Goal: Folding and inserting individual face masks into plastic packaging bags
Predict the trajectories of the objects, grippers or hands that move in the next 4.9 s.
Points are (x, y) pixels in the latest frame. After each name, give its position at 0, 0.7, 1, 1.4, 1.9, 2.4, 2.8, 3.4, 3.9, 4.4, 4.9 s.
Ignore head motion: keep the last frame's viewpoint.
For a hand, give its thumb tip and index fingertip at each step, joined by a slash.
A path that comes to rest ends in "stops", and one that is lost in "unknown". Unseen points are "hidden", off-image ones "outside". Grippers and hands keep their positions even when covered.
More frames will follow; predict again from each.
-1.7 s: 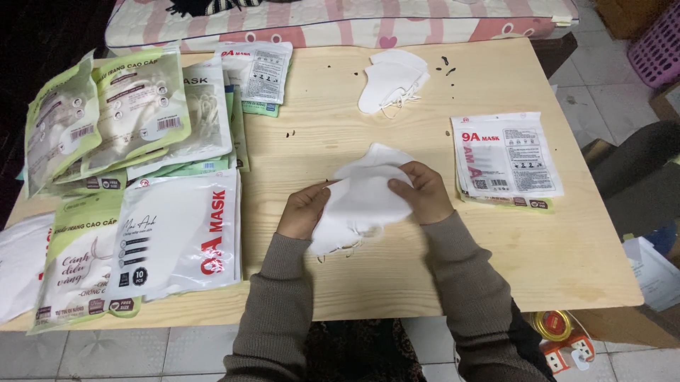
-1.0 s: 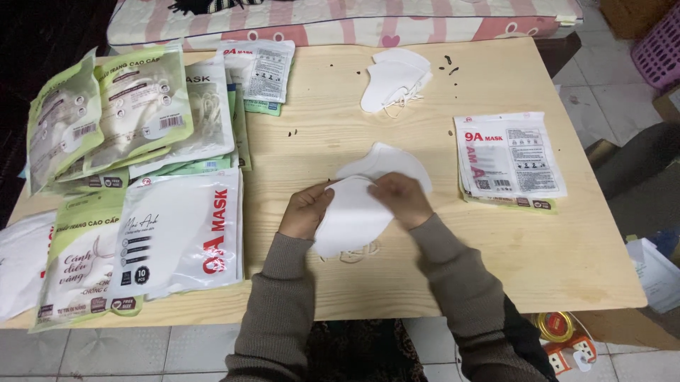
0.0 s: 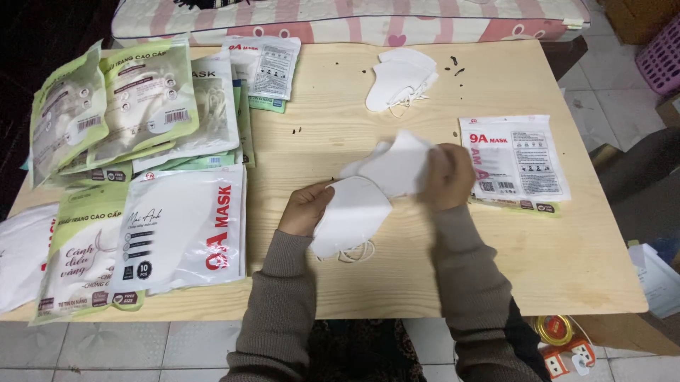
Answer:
white folded face mask: (398, 166) (358, 216) hidden hidden hidden hidden hidden hidden hidden hidden hidden
white folded face mask: hidden (383, 164) (383, 164) (383, 166) (422, 147) (363, 210) (360, 213) (382, 216) (361, 220) hidden hidden
right hand: (433, 150)/(435, 148) (372, 191)/(375, 186) (397, 168)/(416, 148) (399, 172)/(416, 147) (449, 151)/(459, 144) (384, 189)/(388, 182) (380, 190)/(384, 183) (398, 188)/(403, 179) (377, 194)/(381, 186) (384, 175)/(386, 169) (401, 172)/(416, 146)

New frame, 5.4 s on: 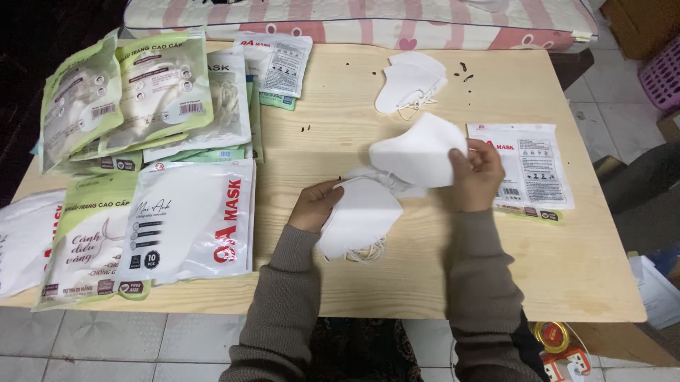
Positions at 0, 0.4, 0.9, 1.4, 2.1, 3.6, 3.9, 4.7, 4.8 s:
stack of white face masks: (358, 218) (360, 217) (362, 218) (364, 218) (361, 218) (364, 218) (362, 216) (365, 204) (366, 207)
white folded face mask: (421, 152) (373, 205) (365, 214) (379, 213) hidden hidden hidden hidden hidden
white folded face mask: (388, 183) (388, 183) (388, 183) (388, 183) (387, 168) (372, 215) (365, 214) hidden hidden
left hand: (342, 187)/(346, 180) (341, 185)/(346, 180) (345, 184)/(354, 186) (342, 185)/(349, 181) (347, 187)/(351, 183) (340, 188)/(346, 182) (341, 184)/(349, 179) (355, 196)/(358, 182) (356, 199)/(360, 187)
right hand: (454, 151)/(465, 142) (388, 181)/(399, 170) (386, 194)/(392, 188) (388, 183)/(398, 172) (403, 178)/(420, 160) (393, 188)/(392, 176) (386, 186)/(383, 174) (387, 184)/(388, 168) (382, 194)/(383, 179)

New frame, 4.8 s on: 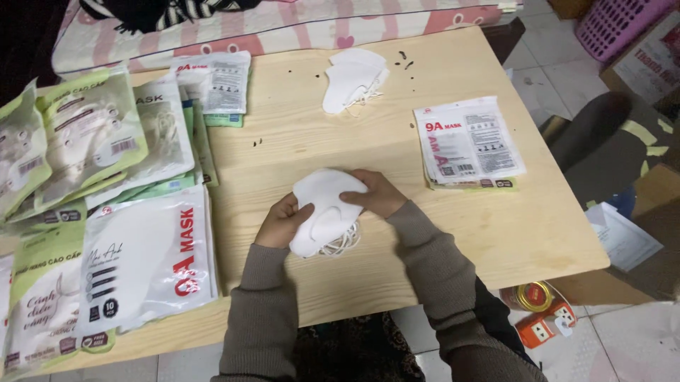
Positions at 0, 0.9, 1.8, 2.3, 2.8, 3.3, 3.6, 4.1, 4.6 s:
stack of white face masks: (326, 210) (289, 205) (300, 211) stops
left hand: (314, 204)/(317, 191) (272, 177)/(289, 179) (281, 177)/(295, 176) (281, 179)/(294, 176) (281, 178)/(290, 174) stops
right hand: (339, 194)/(340, 179) (302, 235)/(303, 200) (321, 209)/(315, 176) (321, 207)/(315, 176) (328, 211)/(322, 195) (325, 202)/(315, 186) (321, 209)/(313, 193) (317, 215)/(311, 199) (320, 209)/(310, 198)

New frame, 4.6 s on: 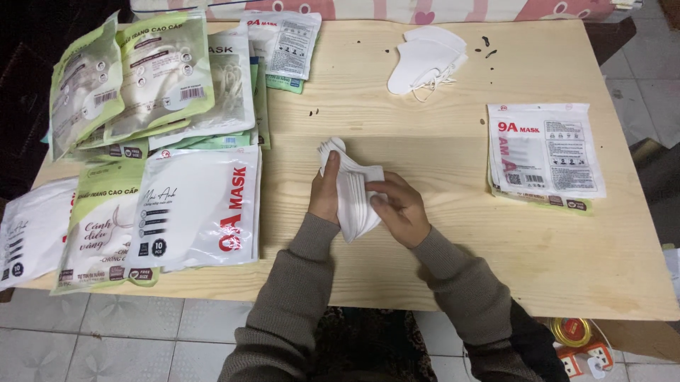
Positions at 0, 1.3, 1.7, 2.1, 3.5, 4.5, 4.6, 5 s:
stack of white face masks: (355, 195) (357, 195) (356, 196) (357, 195) (350, 164) (313, 180) (322, 189) (487, 235)
white 9A mask packaging bag: (545, 150) (545, 150) (545, 150) (545, 150) (543, 146) (414, 196) (418, 200) (400, 196)
left hand: (334, 154)/(339, 153) (336, 151)/(342, 150) (338, 153)/(345, 152) (336, 150)/(344, 150) (353, 167)/(343, 152) (320, 190)/(299, 175) (334, 201)/(316, 184) (423, 266)/(407, 217)
right hand: (374, 198)/(365, 184) (372, 197)/(373, 179) (365, 203)/(365, 181) (373, 196)/(363, 182) (522, 196)/(530, 165) (354, 239)/(355, 214) (361, 251)/(357, 221) (492, 240)/(500, 227)

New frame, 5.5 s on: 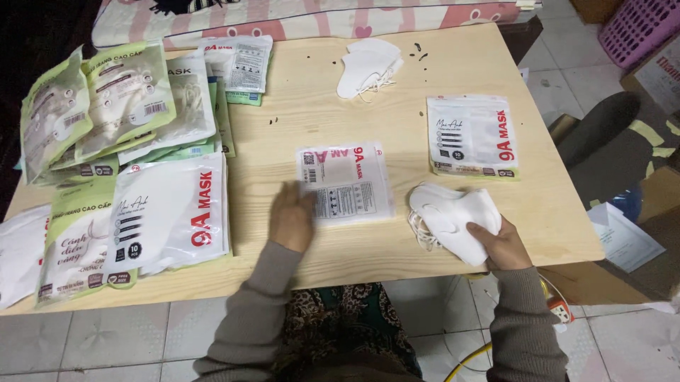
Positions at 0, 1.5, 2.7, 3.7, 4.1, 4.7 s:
stack of white face masks: (457, 221) (393, 227) hidden hidden hidden hidden
white 9A mask packaging bag: (344, 184) (332, 177) (359, 196) (81, 261) (96, 227) (82, 232)
left hand: (308, 212)/(316, 198) (351, 200)/(350, 192) (387, 234)/(384, 219) (31, 282)/(19, 259) (49, 226)/(34, 221) (313, 247)/(313, 229)
right hand: (463, 224)/(470, 212) (410, 224)/(406, 204) (380, 228)/(388, 223) (364, 224)/(358, 216) (369, 223)/(361, 212) (382, 108)/(384, 108)

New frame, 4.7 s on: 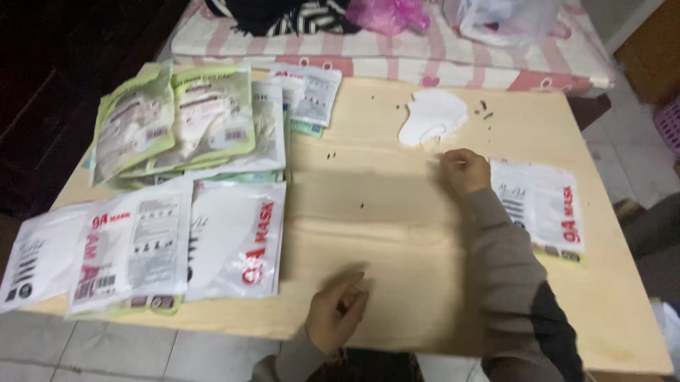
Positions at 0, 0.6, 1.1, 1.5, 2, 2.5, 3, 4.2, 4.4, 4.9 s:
small pile of white face masks: (432, 117) (429, 110) (423, 200) (467, 179) stops
white folded face mask: hidden hidden hidden (389, 202) (393, 203) (395, 218) (390, 231) (351, 193) (347, 192) hidden
white folded face mask: hidden hidden hidden hidden hidden hidden hidden (414, 180) (428, 167) (377, 205)
left hand: (363, 297)/(365, 276) (373, 268)/(369, 254) (357, 223)/(355, 214) (345, 187)/(346, 182) (362, 193)/(359, 181) (376, 203)/(379, 197) (374, 205)/(382, 204) (321, 182)/(324, 179) (321, 183)/(325, 177) (353, 190)/(356, 183)
right hand: (445, 159)/(445, 158) (429, 119)/(456, 117) (442, 207)/(454, 195) (404, 198)/(418, 178) (415, 191)/(420, 184) (407, 197)/(409, 183) (398, 206)/(396, 201) (434, 183)/(441, 177) (450, 175)/(459, 173) (394, 200)/(397, 195)

